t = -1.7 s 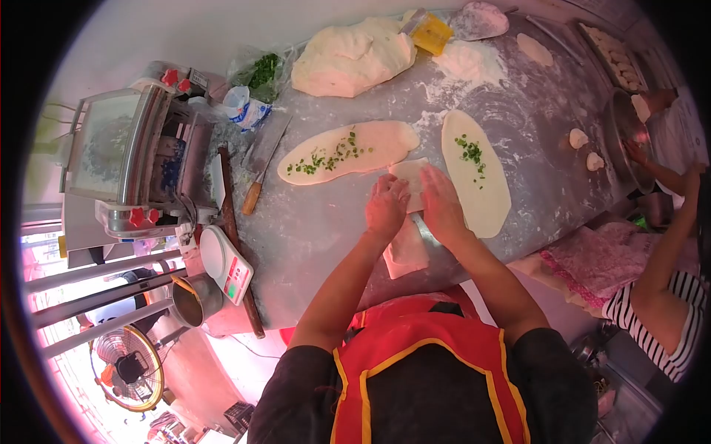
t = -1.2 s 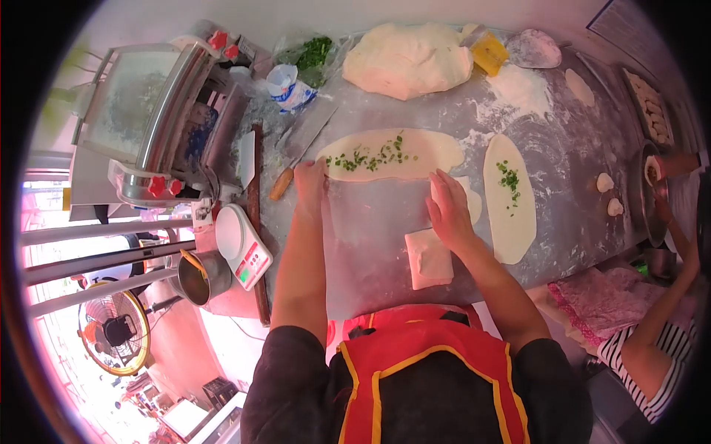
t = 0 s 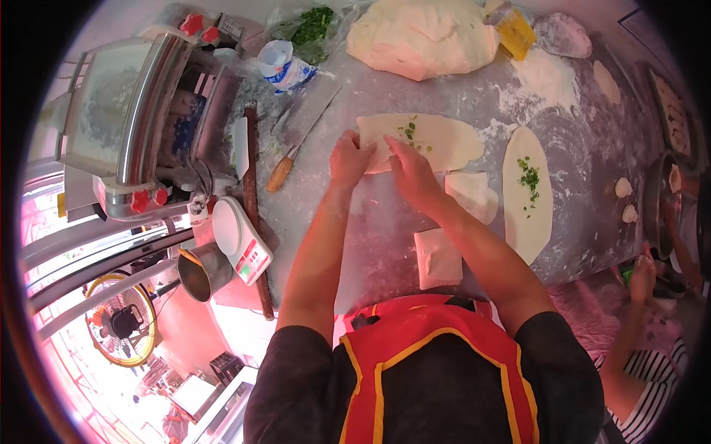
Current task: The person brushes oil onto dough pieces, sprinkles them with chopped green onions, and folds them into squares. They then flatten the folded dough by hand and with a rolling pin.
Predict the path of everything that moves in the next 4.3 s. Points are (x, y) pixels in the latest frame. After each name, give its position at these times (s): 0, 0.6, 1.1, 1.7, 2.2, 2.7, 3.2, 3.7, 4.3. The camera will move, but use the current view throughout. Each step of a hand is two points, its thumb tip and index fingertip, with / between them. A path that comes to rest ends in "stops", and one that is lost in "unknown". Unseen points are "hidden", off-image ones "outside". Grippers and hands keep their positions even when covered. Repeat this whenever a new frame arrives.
dough piece with green onions: (418, 142) (423, 141) (423, 141) (429, 141) (433, 139) (419, 140) stops
left hand: (373, 145)/(362, 144) (378, 133)/(373, 130) (382, 133)/(376, 129) (416, 149)/(416, 129) (430, 149)/(435, 130) (450, 173)/(457, 156) (518, 203)/(529, 189) (516, 197)/(522, 182) (512, 141)/(504, 133)
right hand: (392, 159)/(386, 138) (412, 136)/(409, 127) (395, 140)/(398, 130) (436, 136)/(443, 128) (459, 132)/(465, 135) (535, 169)/(535, 158) (535, 232)/(532, 212) (546, 192)/(543, 173) (534, 160)/(536, 152)

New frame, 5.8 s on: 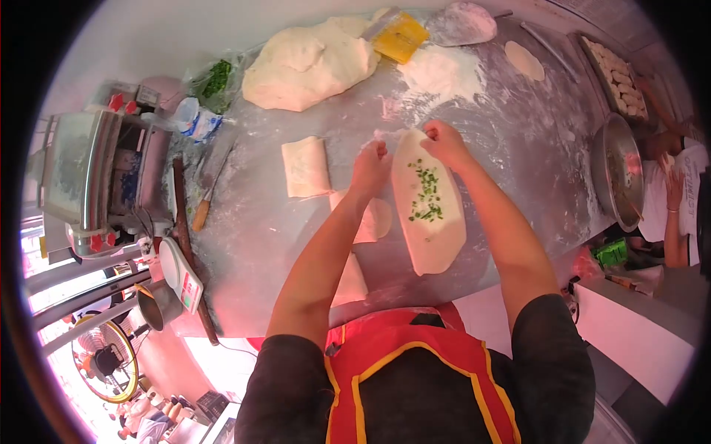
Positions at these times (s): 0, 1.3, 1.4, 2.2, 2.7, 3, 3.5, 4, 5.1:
dough piece with green onions: (306, 166) (306, 166) (306, 166) (306, 166) (306, 166) (306, 166) (306, 166) (308, 168) (424, 132)
dough piece with green onions: (428, 202) (437, 229) (435, 228) (441, 255) (441, 261) (443, 236) (383, 122) (361, 111) (361, 111)
left hand: (389, 155)/(381, 144) (415, 230)/(420, 220) (417, 241)/(423, 231) (425, 261)/(431, 250) (430, 262)/(428, 244) (428, 240)/(423, 226) (367, 120)/(354, 106) (293, 166)/(281, 168) (421, 142)/(405, 118)
right hand: (423, 144)/(425, 133) (457, 219)/(448, 212) (460, 230)/(451, 223) (459, 254)/(458, 243) (453, 264)/(453, 243) (452, 241)/(454, 225) (396, 119)/(398, 103) (315, 162)/(320, 151) (435, 136)/(440, 115)

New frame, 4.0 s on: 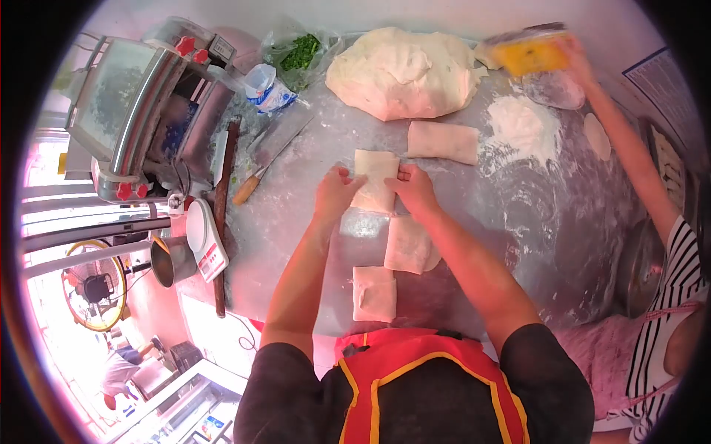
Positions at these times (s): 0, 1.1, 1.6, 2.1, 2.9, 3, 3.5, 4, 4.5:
folded dough piece: (374, 294) (374, 294) (374, 294) (374, 294) (373, 295) (375, 295) (394, 250) (397, 249) (356, 265)
folded dough piece with rounded flap: (410, 244) (410, 244) (410, 244) (440, 218) (356, 155) stops
dough piece with green onions: (374, 181) (495, 184) (497, 174) stops
left hand: (363, 176)/(348, 172) (492, 195)/(484, 166) (404, 241)/(391, 232) (437, 218)/(423, 203) (360, 296)/(351, 284) (373, 298)/(363, 287) (379, 246)/(376, 234) (376, 244)/(377, 235) (338, 251)/(348, 238)
right hand: (387, 181)/(393, 169) (504, 191)/(515, 173) (433, 250)/(444, 238) (447, 223)/(461, 214) (394, 291)/(399, 275) (387, 294)/(391, 281) (510, 187)/(523, 173) (499, 256)/(509, 233) (409, 293)/(410, 267)

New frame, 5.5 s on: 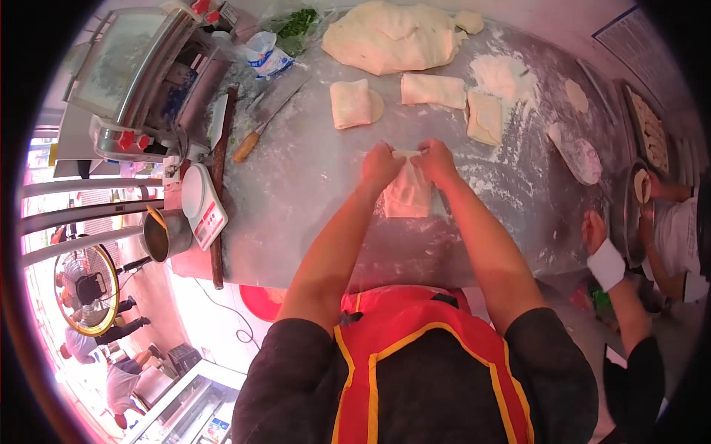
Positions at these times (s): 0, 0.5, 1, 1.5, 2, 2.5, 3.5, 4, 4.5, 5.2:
folded dough piece: (408, 185) (408, 179) (384, 198) (423, 195) (426, 187) (432, 192) (412, 175) (405, 178) (403, 196) (403, 198)
left hand: (399, 159)/(389, 151) (405, 198)/(410, 177) (362, 222)/(367, 219) (410, 172)/(406, 166) (425, 221)/(428, 199) (423, 198)/(420, 184) (433, 185)/(424, 154) (435, 185)/(425, 154) (394, 176)/(379, 154) (394, 188)/(385, 174)
right hand: (417, 162)/(422, 149) (415, 201)/(414, 182) (376, 186)/(379, 180) (424, 174)/(430, 168) (434, 212)/(435, 196) (457, 199)/(433, 201) (457, 169)/(433, 183) (426, 140)/(424, 160) (427, 204)/(432, 193) (406, 199)/(417, 180)

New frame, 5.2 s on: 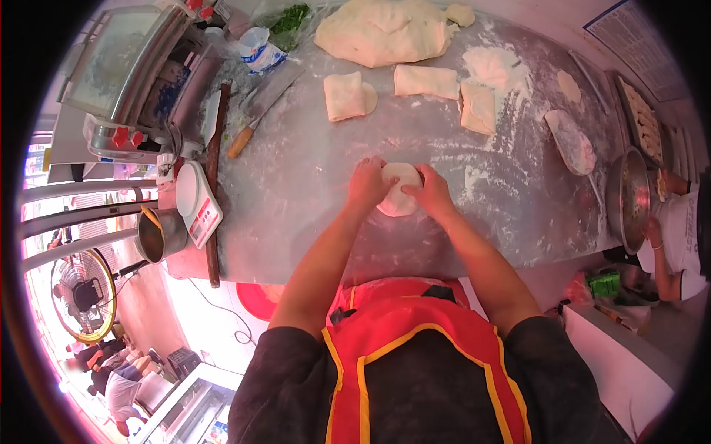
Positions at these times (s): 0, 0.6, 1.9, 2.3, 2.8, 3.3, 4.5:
folded dough piece: (399, 189) (442, 189) (378, 185) (378, 185) (378, 185) (378, 185) (386, 183)
dough piece with green onions: (478, 108) (478, 108) (478, 108) (478, 108) (468, 116) (384, 94) (304, 63)
dough piece with green onions: (425, 82) (425, 82) (393, 105) (317, 65) (326, 69) stops
left hand: (390, 179)/(380, 165) (351, 131)/(339, 107) (374, 97)/(369, 95) (294, 70)/(288, 71) (452, 111)/(445, 107) (381, 92)/(368, 88) (391, 188)/(383, 161)
right hand: (402, 189)/(413, 170) (430, 188)/(443, 161) (394, 105)/(402, 93) (357, 59)/(365, 47) (472, 121)/(476, 122) (392, 90)/(398, 82) (378, 189)/(385, 160)

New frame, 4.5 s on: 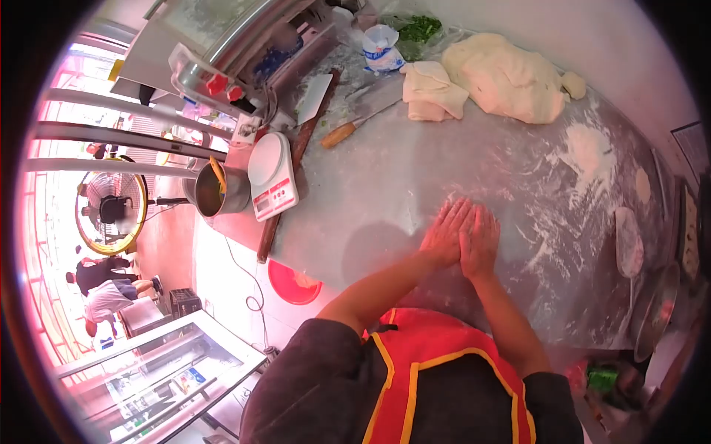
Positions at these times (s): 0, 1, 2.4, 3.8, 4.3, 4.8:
folded dough piece: (463, 228) (491, 214) (481, 229) stops
long wooden rolling pin: (298, 153) (298, 153) (297, 174) (471, 230) (473, 257) (471, 216)
left hand: (470, 237)/(473, 209) (501, 228)/(502, 199) (286, 238)/(282, 235) (411, 205)/(397, 177) (411, 255)/(399, 225) (427, 270)/(426, 249)
right hand: (460, 235)/(476, 211) (593, 168)/(596, 161) (427, 222)/(436, 191) (531, 219)/(546, 201) (521, 273)/(538, 251) (531, 228)/(540, 208)

